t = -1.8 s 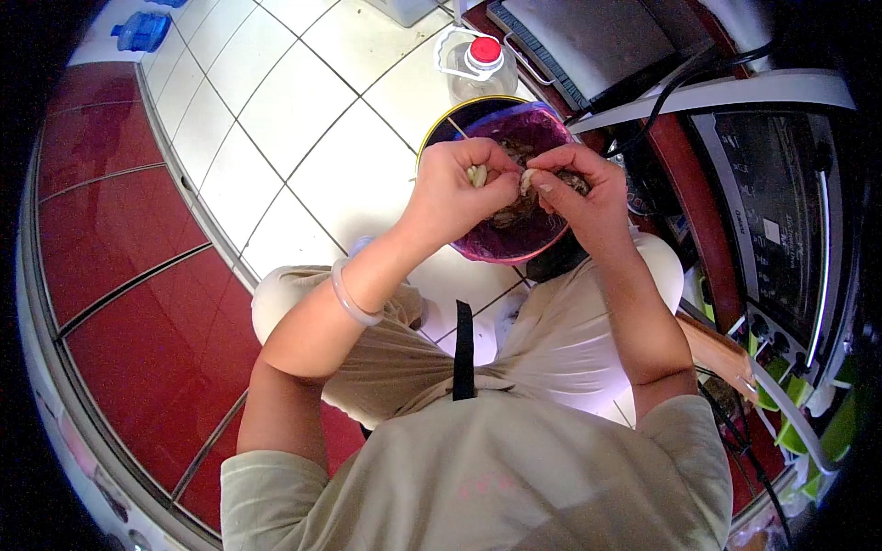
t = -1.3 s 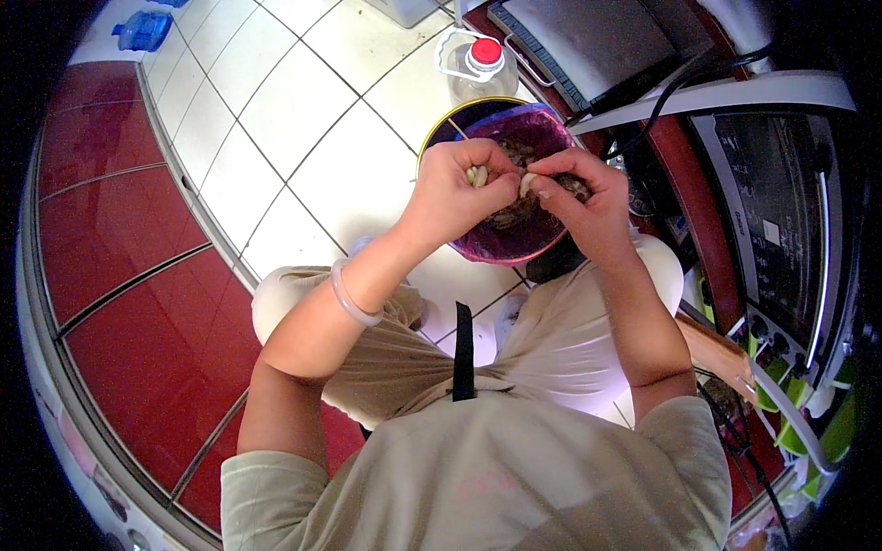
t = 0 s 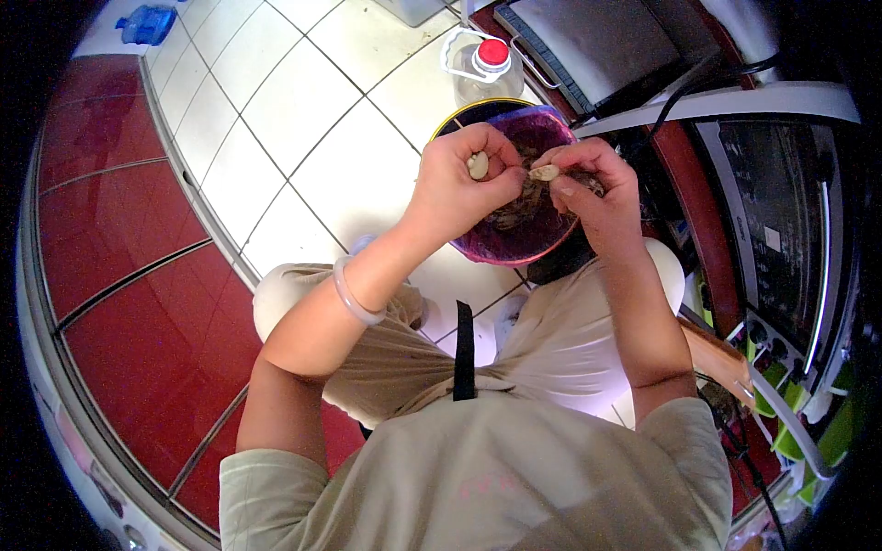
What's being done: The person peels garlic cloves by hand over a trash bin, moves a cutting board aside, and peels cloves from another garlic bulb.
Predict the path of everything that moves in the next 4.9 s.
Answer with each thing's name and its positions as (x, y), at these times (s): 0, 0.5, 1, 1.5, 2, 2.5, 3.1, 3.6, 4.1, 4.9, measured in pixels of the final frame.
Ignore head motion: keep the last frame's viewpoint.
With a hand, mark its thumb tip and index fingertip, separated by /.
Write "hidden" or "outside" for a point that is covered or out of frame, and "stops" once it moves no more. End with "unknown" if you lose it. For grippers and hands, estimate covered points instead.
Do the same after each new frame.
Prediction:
garlic bulb with roots: (584, 185) (582, 191) (571, 195) (566, 198) (562, 174) (544, 172) (531, 178) (541, 168) (570, 182) (567, 191)
small garlic clove: (544, 172) (539, 169) (532, 173) (526, 173) hidden hidden hidden hidden hidden hidden
plump garlic clove: hidden hidden hidden hidden hidden hidden hidden (514, 165) (535, 178) (528, 179)
handful of peeled garlic cloves: (478, 165) (481, 171) (481, 171) (482, 180) (483, 189) hidden hidden hidden (486, 179) (480, 168)
left hand: (515, 175)/(510, 169) (521, 177)/(516, 172) (519, 175)/(516, 165) (516, 172)/(518, 166) (498, 159)/(509, 161) (527, 161)/(520, 187) (509, 169)/(505, 171) (504, 174)/(506, 170) (527, 187)/(533, 184) (521, 175)/(515, 173)
right hand: (551, 180)/(550, 163) (548, 183)/(547, 164) (541, 184)/(541, 166) (529, 185)/(539, 168) (555, 194)/(556, 152) (537, 186)/(536, 148) (537, 196)/(524, 159) (539, 188)/(539, 145) (536, 184)/(538, 163) (530, 185)/(537, 177)

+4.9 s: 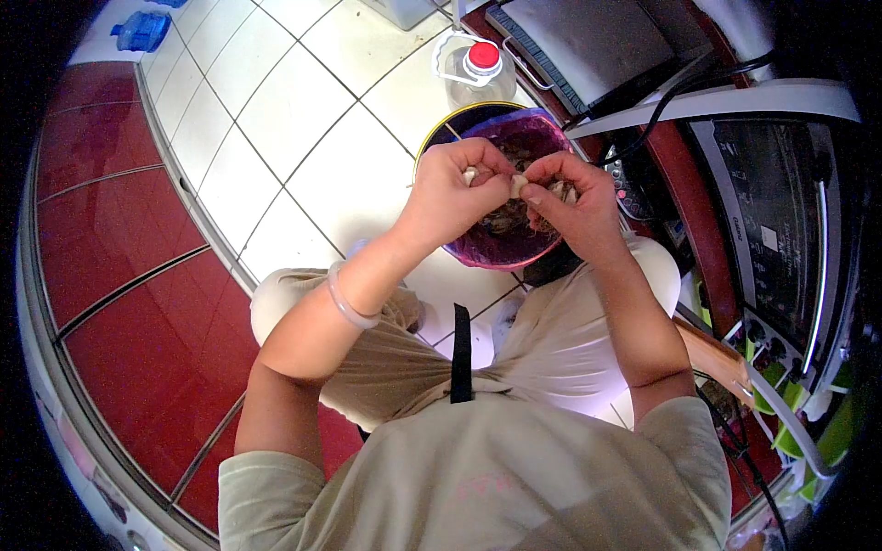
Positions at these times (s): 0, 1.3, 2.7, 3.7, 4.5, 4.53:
plump garlic clove: (518, 185) (517, 185) (531, 171) (537, 166) (527, 179) (528, 179)
right hand: (521, 190)/(527, 182) (521, 189)/(524, 181) (535, 176)/(537, 168) (540, 170)/(533, 165) (533, 196)/(530, 164) (532, 197)/(530, 165)

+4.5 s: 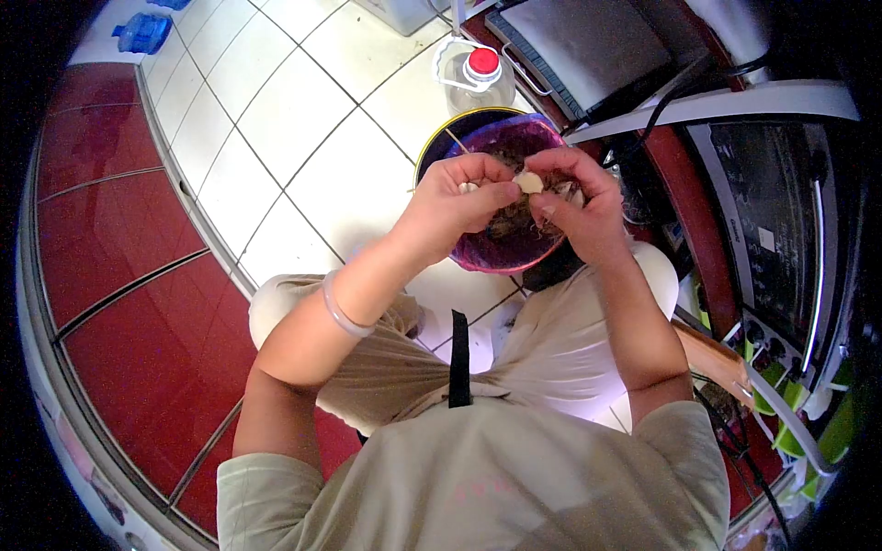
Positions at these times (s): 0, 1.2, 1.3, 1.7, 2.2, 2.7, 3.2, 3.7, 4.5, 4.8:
garlic bulb with roots: (565, 194) (554, 206) (558, 203) (556, 214) (557, 216) (554, 218) (555, 216) (560, 208) (560, 209) (555, 203)
plump garlic clove: (528, 182) (518, 192) (522, 191) (522, 194) (523, 186) (517, 194) (516, 195) (521, 185) stops
right hand: (532, 200)/(529, 168) (522, 195)/(524, 182) (523, 193)/(526, 181) (526, 193)/(524, 180) (537, 185)/(533, 178) (525, 196)/(526, 190) (523, 199)/(524, 191) (529, 192)/(530, 183) (532, 189)/(534, 178) (518, 194)/(527, 183)

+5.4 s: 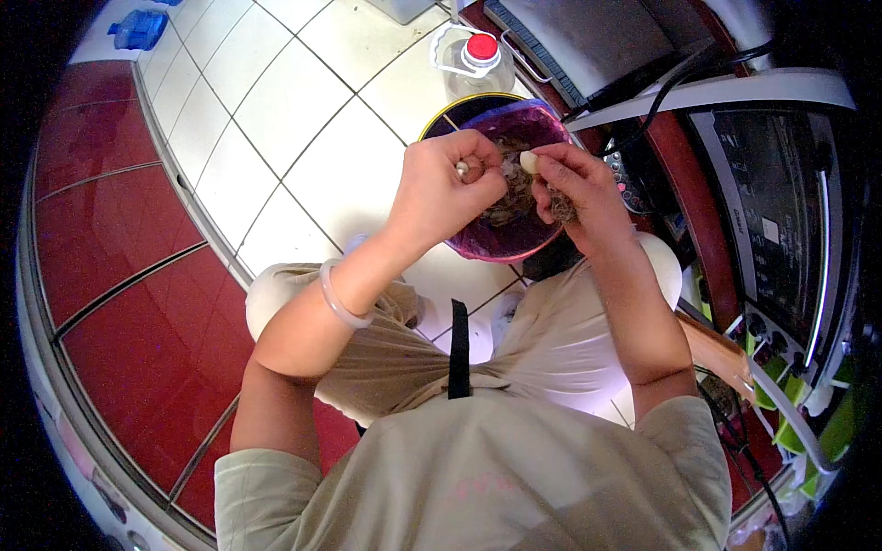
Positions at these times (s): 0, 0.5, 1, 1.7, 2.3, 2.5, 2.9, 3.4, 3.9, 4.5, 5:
garlic bulb with roots: (562, 205) (562, 207) (557, 197) (561, 200) (563, 211) (564, 210) (562, 214) (566, 213) (565, 214) (570, 213) (570, 186)
plump garlic clove: (528, 161) (528, 166) (518, 176) (524, 174) (527, 170) (527, 168) (523, 174) (527, 178) (524, 181) (527, 185) (526, 174)
left hand: (495, 175)/(490, 169) (510, 182)/(504, 175) (507, 187)/(505, 178) (505, 184)/(501, 176) (501, 179)/(495, 175) (507, 181)/(502, 173) (509, 183)/(504, 180) (511, 180)/(508, 181) (511, 186)/(509, 184) (506, 181)/(502, 179) (502, 161)/(511, 165)
right hand: (538, 163)/(528, 157) (538, 166)/(530, 164) (520, 177)/(523, 180) (523, 177)/(528, 181) (537, 170)/(529, 167) (539, 166)/(530, 165) (532, 173)/(524, 169) (537, 173)/(526, 168) (535, 178)/(526, 174) (538, 177)/(526, 179) (535, 174)/(542, 172)

